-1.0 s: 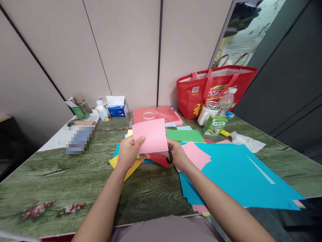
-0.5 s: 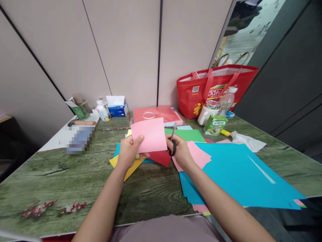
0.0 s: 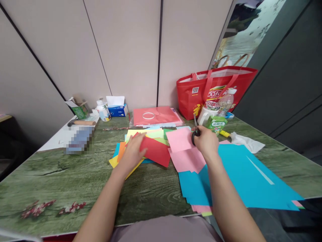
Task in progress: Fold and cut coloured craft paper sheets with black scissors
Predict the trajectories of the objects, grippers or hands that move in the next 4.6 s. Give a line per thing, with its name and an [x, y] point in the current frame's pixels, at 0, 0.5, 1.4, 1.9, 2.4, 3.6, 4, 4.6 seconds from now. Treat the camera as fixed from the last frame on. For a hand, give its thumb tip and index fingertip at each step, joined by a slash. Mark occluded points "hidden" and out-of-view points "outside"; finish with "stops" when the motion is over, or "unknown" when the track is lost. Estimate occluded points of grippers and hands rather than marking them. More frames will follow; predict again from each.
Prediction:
pink paper sheet: [177, 150] [197, 159] stops
red paper sheet: [152, 150] [148, 142] [166, 130] [163, 137] [163, 142] [157, 127] [149, 132] [163, 136]
black-handled scissors: [177, 139] [181, 138] [185, 133] [177, 138] [174, 141] [177, 144] stops
left hand: [148, 150]/[149, 136] [152, 152]/[154, 155] [144, 135]/[143, 131] [162, 153]/[151, 128] [165, 160]/[154, 127] [151, 141]/[146, 134] [119, 130]/[147, 134] [139, 137]/[146, 134]

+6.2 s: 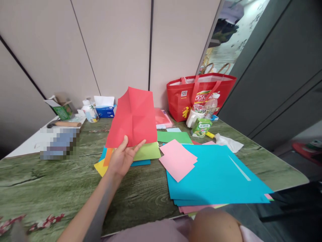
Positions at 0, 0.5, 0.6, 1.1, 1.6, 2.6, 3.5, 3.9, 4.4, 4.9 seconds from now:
red paper sheet: [133, 120] [130, 116] [126, 112] [126, 118] [130, 124] [131, 119] [124, 121] stops
black-handled scissors: hidden hidden [142, 172] [138, 165] [140, 162] [142, 154] [140, 156] stops
left hand: [127, 134]/[130, 126] [124, 131]/[134, 126] [123, 129]/[136, 125] [131, 134]/[134, 130] [136, 140]/[131, 142] [134, 132]/[135, 135] [135, 135]/[133, 139] [134, 136]/[132, 139] [134, 136]/[132, 139] [133, 137]/[133, 144]

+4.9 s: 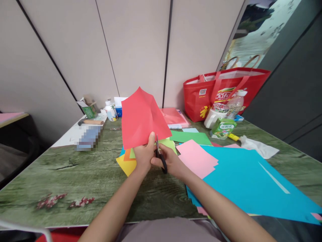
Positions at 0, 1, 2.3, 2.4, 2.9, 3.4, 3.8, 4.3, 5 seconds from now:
left hand: [153, 133]/[152, 140] [152, 133]/[153, 140] [153, 134]/[153, 141] [153, 134]/[153, 140] [153, 134]/[152, 138] [154, 134]/[153, 136] [154, 134]/[152, 134] [154, 134]/[152, 132] [153, 133]/[152, 137]

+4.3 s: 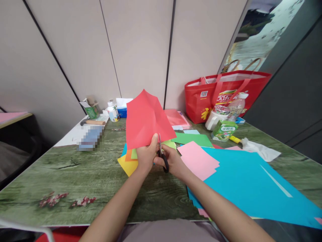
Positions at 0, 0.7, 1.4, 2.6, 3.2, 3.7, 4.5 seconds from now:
right hand: [152, 162]/[157, 154] [152, 162]/[158, 154] [152, 161]/[158, 154] [153, 155]/[158, 156] [152, 159]/[158, 152] [152, 157]/[160, 151] [153, 155]/[159, 152]

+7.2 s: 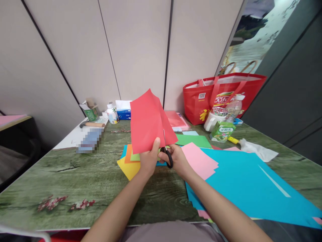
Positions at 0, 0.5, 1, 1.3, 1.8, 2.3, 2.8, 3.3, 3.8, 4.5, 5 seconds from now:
red paper sheet: [152, 122] [152, 122] [153, 122] [153, 122] [153, 123] [153, 123] [153, 122] [153, 122] [153, 122] [154, 121] [145, 117]
black-handled scissors: [166, 148] [166, 148] [166, 148] [167, 148] [167, 148] [168, 148] [168, 147] [168, 147] [167, 147] [168, 147] [162, 154]
left hand: [157, 139]/[157, 138] [158, 139]/[158, 139] [158, 139]/[159, 141] [158, 139]/[158, 140] [158, 139]/[157, 138] [159, 140]/[159, 139] [159, 140]/[159, 139] [159, 140]/[160, 142] [159, 140]/[161, 144] [153, 135]/[153, 132] [146, 129]/[149, 128]
right hand: [155, 154]/[158, 148] [156, 154]/[158, 148] [155, 153]/[161, 153] [156, 153]/[162, 153] [156, 153]/[163, 156] [157, 154]/[162, 155] [157, 153]/[164, 159] [156, 153]/[164, 160] [156, 152]/[164, 160] [157, 152]/[164, 158] [157, 165]/[156, 160]

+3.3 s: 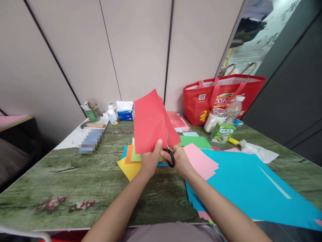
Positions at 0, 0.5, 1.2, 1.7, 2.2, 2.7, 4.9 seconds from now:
red paper sheet: [154, 123] [154, 123] [155, 121] [146, 118] [153, 118] [157, 120] hidden
black-handled scissors: [168, 148] [168, 148] [169, 147] [163, 155] [169, 146] [165, 149] [171, 147]
left hand: [160, 140]/[161, 142] [160, 140]/[162, 145] [154, 136]/[154, 133] [147, 130]/[150, 129] [147, 129]/[145, 125] [147, 131]/[150, 126] unknown
right hand: [157, 153]/[164, 160] [157, 152]/[164, 160] [158, 152]/[165, 158] [157, 165]/[157, 161] [161, 151]/[158, 143] [158, 157]/[158, 153] [162, 150]/[161, 149]

